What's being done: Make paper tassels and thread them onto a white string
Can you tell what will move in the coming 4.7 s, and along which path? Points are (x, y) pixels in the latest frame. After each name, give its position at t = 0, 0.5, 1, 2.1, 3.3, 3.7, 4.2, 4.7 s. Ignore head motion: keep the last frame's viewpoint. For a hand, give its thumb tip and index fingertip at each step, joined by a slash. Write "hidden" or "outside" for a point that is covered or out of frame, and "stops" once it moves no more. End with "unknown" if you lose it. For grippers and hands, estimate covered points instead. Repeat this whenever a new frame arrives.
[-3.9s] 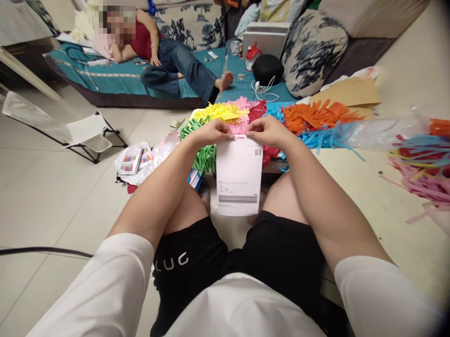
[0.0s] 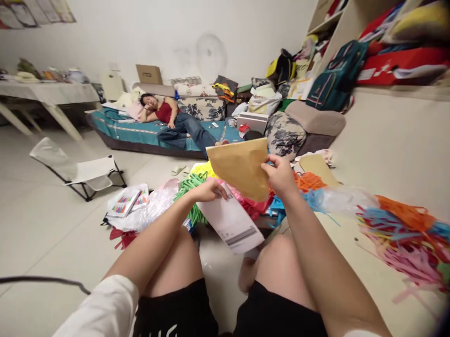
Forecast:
white printed flat package: (231, 218) (204, 209) hidden (206, 214) stops
tan glossy sticker sheet: (241, 167) (242, 232) (235, 214) (228, 226) (225, 233) stops
left hand: (219, 197)/(227, 199) (206, 195)/(211, 196) unknown
right hand: (261, 164)/(259, 164) (244, 197)/(244, 191) (248, 191)/(249, 185) (227, 195)/(225, 194) (227, 195)/(226, 200) (227, 196)/(224, 197) (227, 196)/(225, 200) (226, 198)/(226, 201)

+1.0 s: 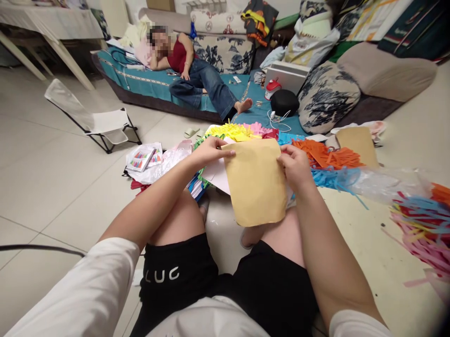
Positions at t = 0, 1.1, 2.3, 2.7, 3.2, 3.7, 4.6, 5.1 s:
white printed flat package: hidden (223, 178) (221, 179) (221, 180) (221, 179) (220, 178) (236, 182) (246, 186)
tan glossy sticker sheet: (255, 182) (246, 193) (242, 199) (242, 199) (242, 200) (238, 200) (239, 237) (239, 237)
right hand: (273, 159)/(275, 154) (249, 161)/(246, 160) (248, 161)/(247, 166) (248, 163)/(244, 163) (247, 162)/(245, 166) (247, 164)/(247, 167) (246, 162)/(256, 161) (235, 170)/(247, 163)

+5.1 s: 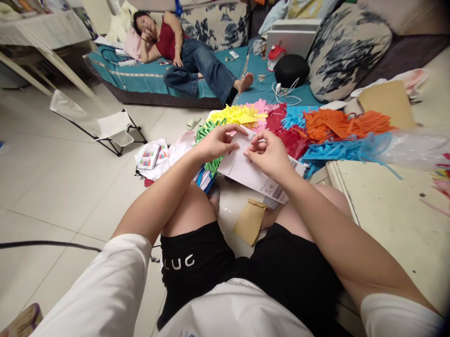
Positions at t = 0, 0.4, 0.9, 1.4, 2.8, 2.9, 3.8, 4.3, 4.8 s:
white printed flat package: (255, 169) (256, 173) (256, 174) (267, 157) (286, 144) (286, 145) (285, 146) (281, 142) (284, 145)
left hand: (239, 150)/(246, 140) (240, 153)/(247, 146) (240, 152)/(249, 146) (241, 146)/(247, 144) (246, 152)/(254, 135) stops
right hand: (240, 154)/(252, 144) (242, 158)/(253, 150) (244, 157)/(254, 151) (246, 151)/(255, 145) (247, 142)/(263, 139) stops

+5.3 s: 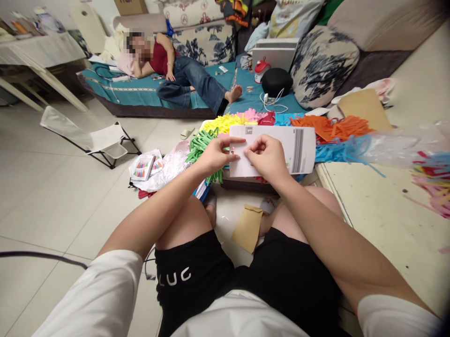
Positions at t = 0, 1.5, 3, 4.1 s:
white printed flat package: (272, 151) (260, 162) (250, 165) (238, 139)
left hand: (240, 160)/(246, 144) (238, 155)/(237, 138) (225, 144)/(220, 144) (218, 129)/(215, 121)
right hand: (244, 151)/(253, 151) (262, 142)/(270, 147) (251, 156)/(259, 158) unknown

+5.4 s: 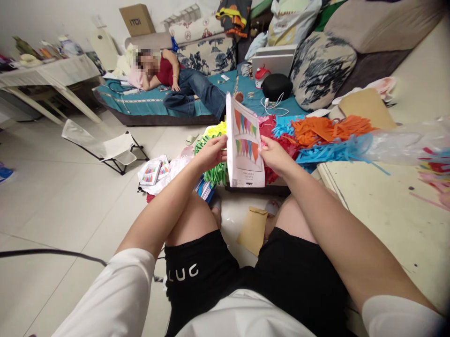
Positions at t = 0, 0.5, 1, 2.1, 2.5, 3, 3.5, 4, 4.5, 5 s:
white printed flat package: (245, 142) (244, 148) (241, 141) (247, 132) (237, 135) (238, 132) (242, 132) (243, 121) stops
left hand: (233, 132)/(232, 143) (244, 143)/(246, 136) (243, 136)/(238, 144) (238, 157)/(237, 155) (235, 160)/(234, 162) (236, 161)/(233, 164) (237, 158)/(229, 163) (239, 154)/(229, 160) stops

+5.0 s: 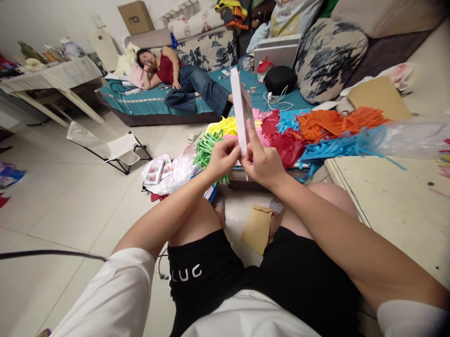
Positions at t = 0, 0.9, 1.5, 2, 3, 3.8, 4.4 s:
white printed flat package: (243, 117) (241, 127) (245, 149) (251, 153) (252, 156) (242, 158) (255, 143)
left hand: (241, 148)/(234, 156) (247, 143)/(241, 148) (234, 150)/(237, 147) (251, 152)/(244, 152) (252, 147)/(245, 148) (221, 121)/(216, 135) (239, 145)/(234, 135)
right hand: (245, 154)/(241, 122) (249, 148)/(248, 115) (251, 152)/(250, 142) (261, 142)/(258, 145) (255, 140)/(254, 134) (259, 130)/(262, 132) (255, 146)/(247, 139)

